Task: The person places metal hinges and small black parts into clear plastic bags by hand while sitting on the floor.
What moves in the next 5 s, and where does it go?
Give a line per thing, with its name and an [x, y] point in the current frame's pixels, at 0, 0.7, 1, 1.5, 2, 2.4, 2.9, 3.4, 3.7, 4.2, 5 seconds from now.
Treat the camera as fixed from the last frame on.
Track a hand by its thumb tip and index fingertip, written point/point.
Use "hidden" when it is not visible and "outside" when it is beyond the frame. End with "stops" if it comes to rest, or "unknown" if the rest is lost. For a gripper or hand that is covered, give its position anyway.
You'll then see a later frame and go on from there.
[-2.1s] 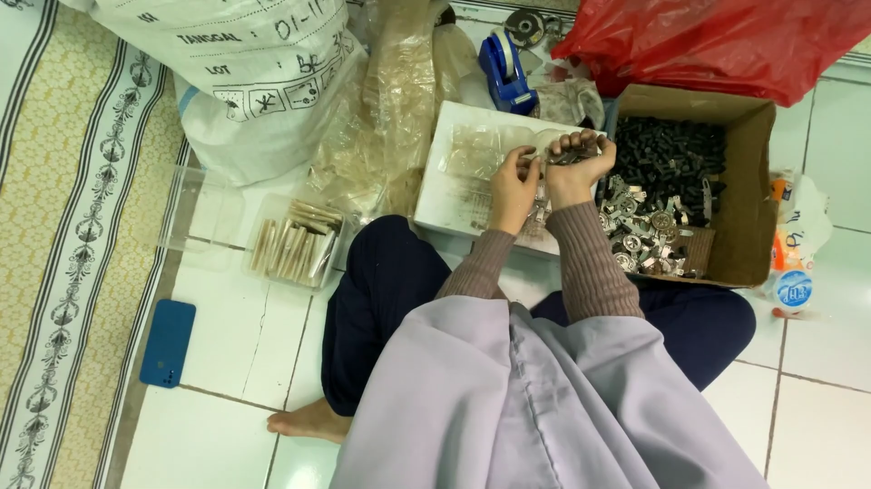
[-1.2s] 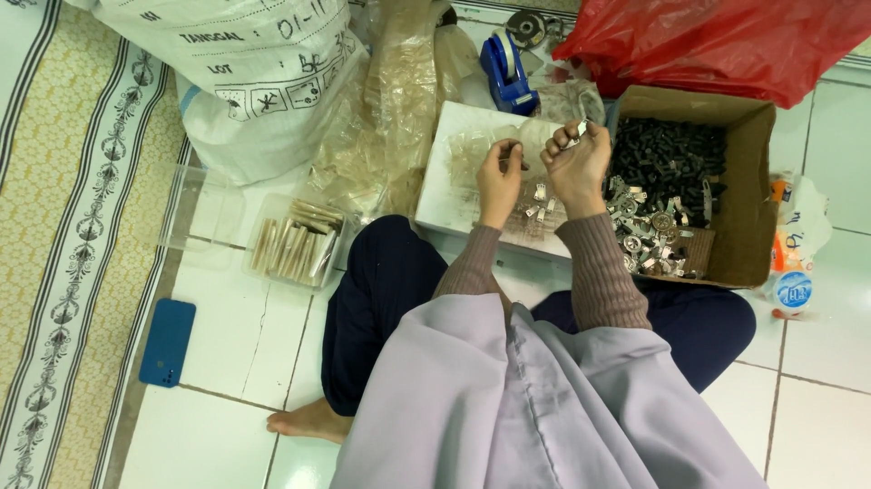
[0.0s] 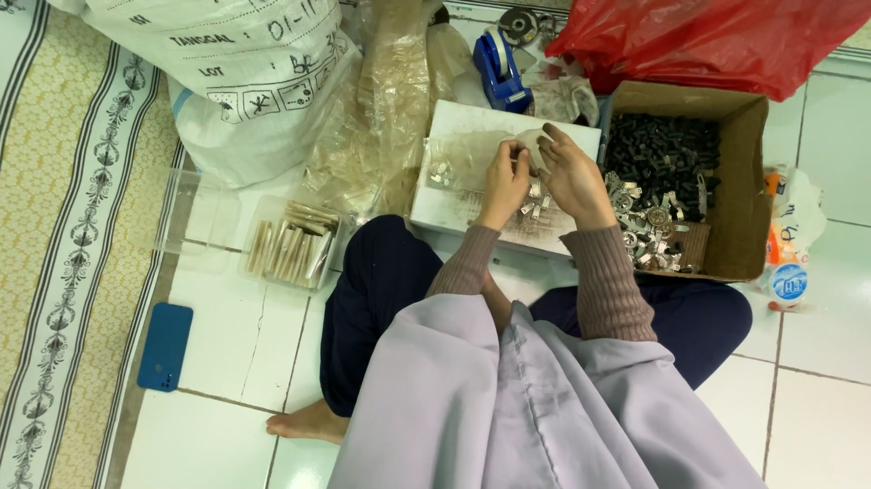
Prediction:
clear plastic bag: [470, 160] [445, 130] [451, 129] [455, 129] [458, 132] [487, 145] [468, 154] [457, 131] [436, 105] [477, 120] [496, 121]
handful of small metal hinges: [441, 173] hidden hidden hidden hidden [437, 174] [446, 172] [454, 171] [460, 169] [470, 167] hidden
left hand: [528, 151]/[527, 149] [432, 120]/[437, 120] [436, 126]/[439, 125] [440, 133]/[442, 130] [445, 136]/[446, 133] [483, 144]/[485, 142] [504, 144]/[507, 142] [445, 121]/[448, 121] [408, 102]/[414, 102] [455, 114]/[461, 115] [470, 122]/[475, 122]
right hand: [550, 146]/[545, 123] [498, 231]/[502, 187] [521, 194]/[516, 180] [537, 211]/[518, 195] [535, 206]/[531, 198] [550, 149]/[550, 139] [516, 145]/[515, 131] [536, 191]/[531, 165] [514, 239]/[519, 211] [524, 235]/[511, 229] [525, 220]/[521, 211]

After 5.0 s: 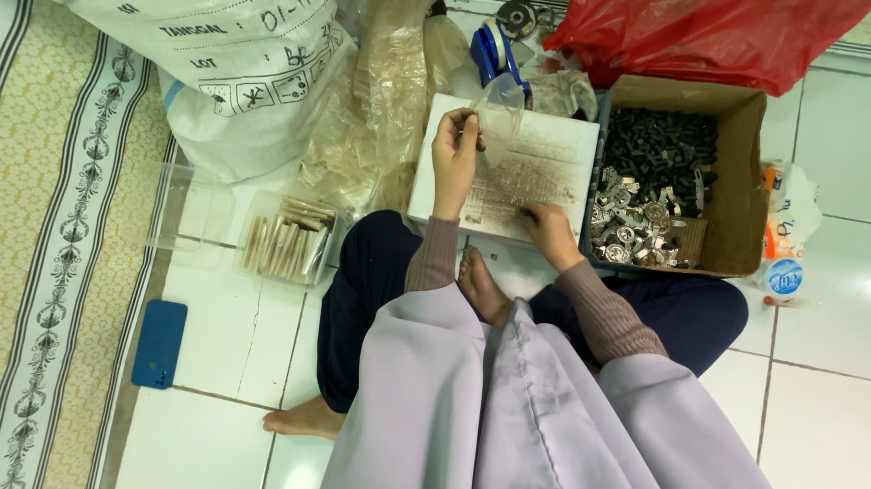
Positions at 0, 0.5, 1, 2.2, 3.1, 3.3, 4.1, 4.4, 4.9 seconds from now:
clear plastic bag: [498, 115] [531, 131] [465, 108] [576, 119] [531, 164] [536, 159] [567, 143] [602, 132] [644, 110]
handful of small metal hinges: hidden hidden [457, 160] hidden [496, 209] [509, 205] [543, 200] [554, 198] [550, 174]
left hand: [472, 117]/[477, 116] [505, 129]/[508, 126] [439, 103]/[445, 105] [508, 136]/[477, 88] [502, 122]/[508, 117] [506, 124]/[510, 115] [543, 161]/[533, 107] [543, 183]/[552, 176] [541, 168]/[534, 138]
right hand: [525, 215]/[521, 207] [538, 116]/[554, 96] [494, 207]/[511, 161] [576, 137]/[541, 124] [574, 137]/[555, 129] [580, 131]/[564, 122] [570, 134]/[557, 128] [624, 107]/[628, 91] [729, 88]/[722, 73]

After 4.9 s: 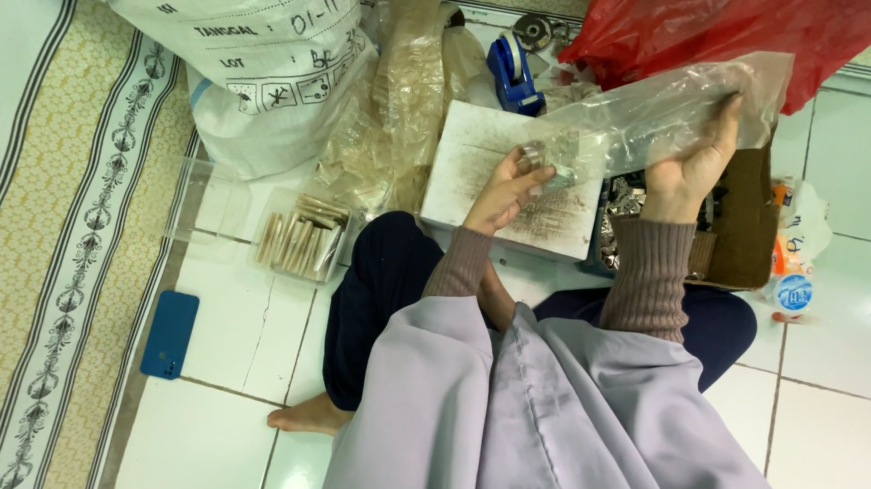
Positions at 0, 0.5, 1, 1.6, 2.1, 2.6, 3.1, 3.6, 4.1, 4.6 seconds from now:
clear plastic bag: [653, 120] [631, 136] [614, 146] [555, 196] [558, 183] [552, 192] [558, 178] [550, 176] [553, 181] [550, 198]
handful of small metal hinges: [558, 179] hidden hidden [519, 232] [528, 237] [538, 243] [544, 236] [550, 229] [556, 222] hidden
left hand: [549, 174]/[544, 145] [524, 167]/[529, 191] [541, 202]/[536, 196] [548, 178]/[550, 171] [522, 168]/[535, 159] [524, 159]/[531, 162] [529, 169]/[524, 161] [527, 164]/[521, 161] [535, 184]/[535, 150] [515, 189]/[531, 187]
right hand: [737, 100]/[731, 85] [692, 110]/[691, 109] [663, 113]/[665, 107] [570, 176]/[562, 175] [586, 168]/[588, 160] [579, 178]/[586, 165] [587, 172]/[599, 169] [582, 167]/[585, 164] [582, 169]/[590, 165] [579, 182]/[585, 184]

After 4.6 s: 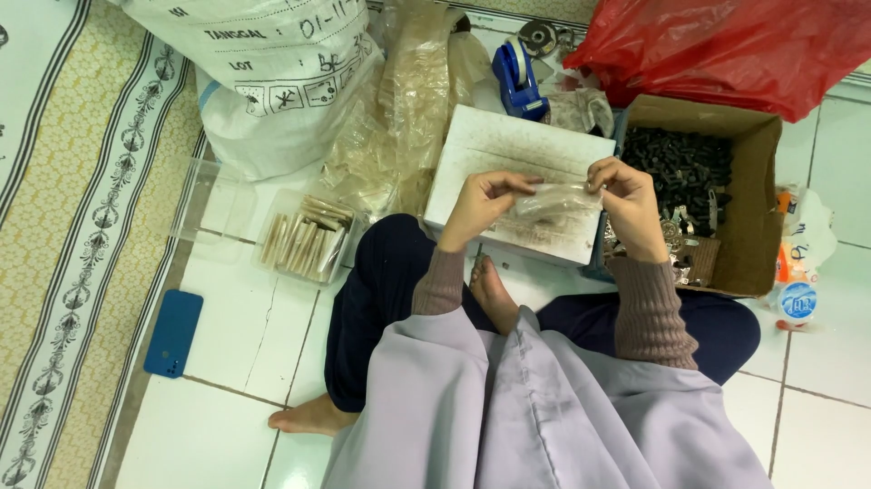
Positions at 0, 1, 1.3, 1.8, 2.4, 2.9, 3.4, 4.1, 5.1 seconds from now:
handful of small metal hinges: hidden hidden [554, 229] hidden hidden hidden hidden [547, 219] [542, 216]
left hand: [521, 195]/[537, 192] [533, 179]/[526, 182] [536, 178]/[537, 178] [503, 183]/[516, 145] [545, 175]/[553, 173] [524, 183]/[541, 187] [548, 183]/[555, 165] [541, 176]/[547, 169] [546, 167]/[556, 163]
right hand: [584, 188]/[590, 190] [609, 190]/[610, 146] [569, 185]/[564, 176] [595, 190]/[587, 201] [560, 194]/[559, 170] [576, 194]/[566, 195] [588, 195]/[573, 191] [560, 185]/[564, 164] [593, 171]/[568, 159]

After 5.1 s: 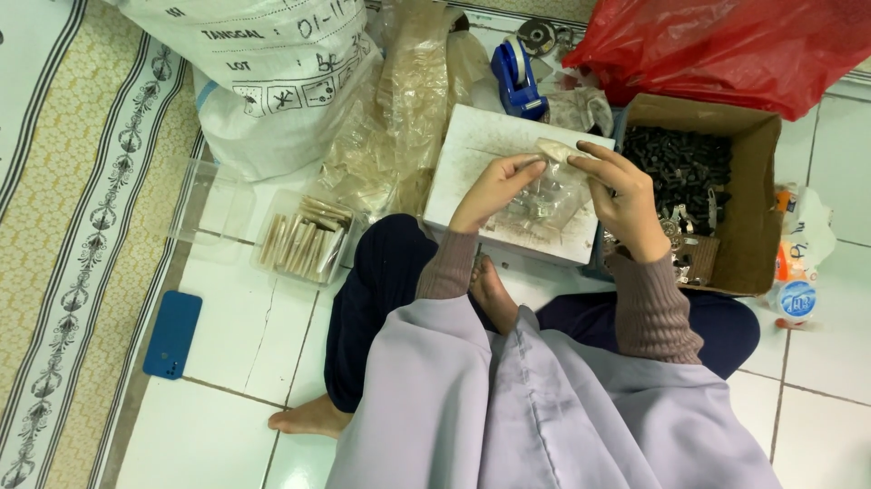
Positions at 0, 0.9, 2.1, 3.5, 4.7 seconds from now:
clear plastic bag: [547, 190] [562, 176] [563, 167] [564, 181] [507, 185]
handful of small metal hinges: [542, 212] [546, 199] [569, 178] hidden hidden
left hand: [546, 163]/[556, 159] [569, 153]/[576, 134] [547, 170]/[539, 135] [548, 183]/[551, 156] [479, 189]/[464, 146]
right hand: [593, 167]/[568, 154] [595, 150]/[587, 159] [602, 154]/[601, 147] [591, 158]/[591, 153] [554, 177]/[549, 184]

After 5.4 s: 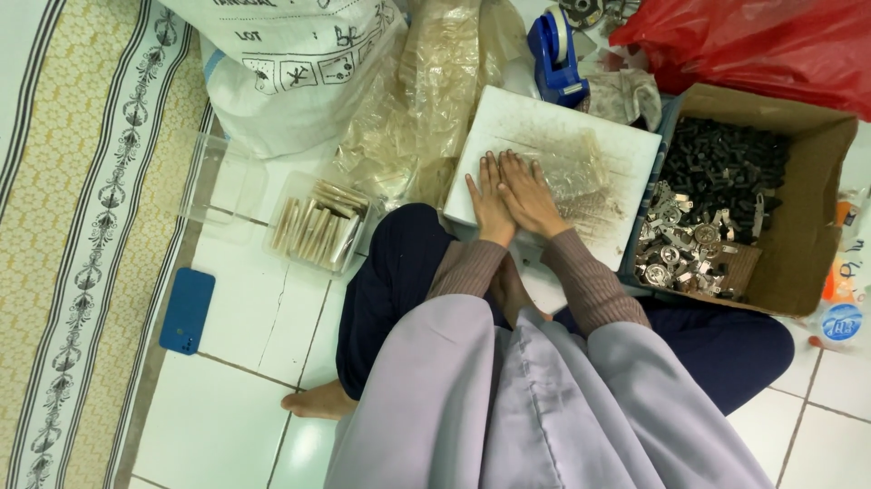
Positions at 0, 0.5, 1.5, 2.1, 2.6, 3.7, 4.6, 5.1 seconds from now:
clear plastic bag: [555, 174] [548, 186] [570, 168] [560, 176] [568, 177] [570, 182] [578, 195] [591, 178]
left hand: [510, 193]/[501, 161] [516, 183]/[500, 158] [533, 181]/[526, 153] [542, 178]/[522, 149] [542, 177]/[523, 150] [575, 187]/[541, 167] [543, 167]/[559, 167] [555, 156]/[565, 153]
right hand: [497, 184]/[500, 154] [563, 155]/[572, 124] [524, 181]/[520, 153] [572, 162]/[579, 131] [598, 163]/[622, 149] [600, 156]/[600, 147] [625, 181]/[614, 185] [642, 176]/[623, 171]

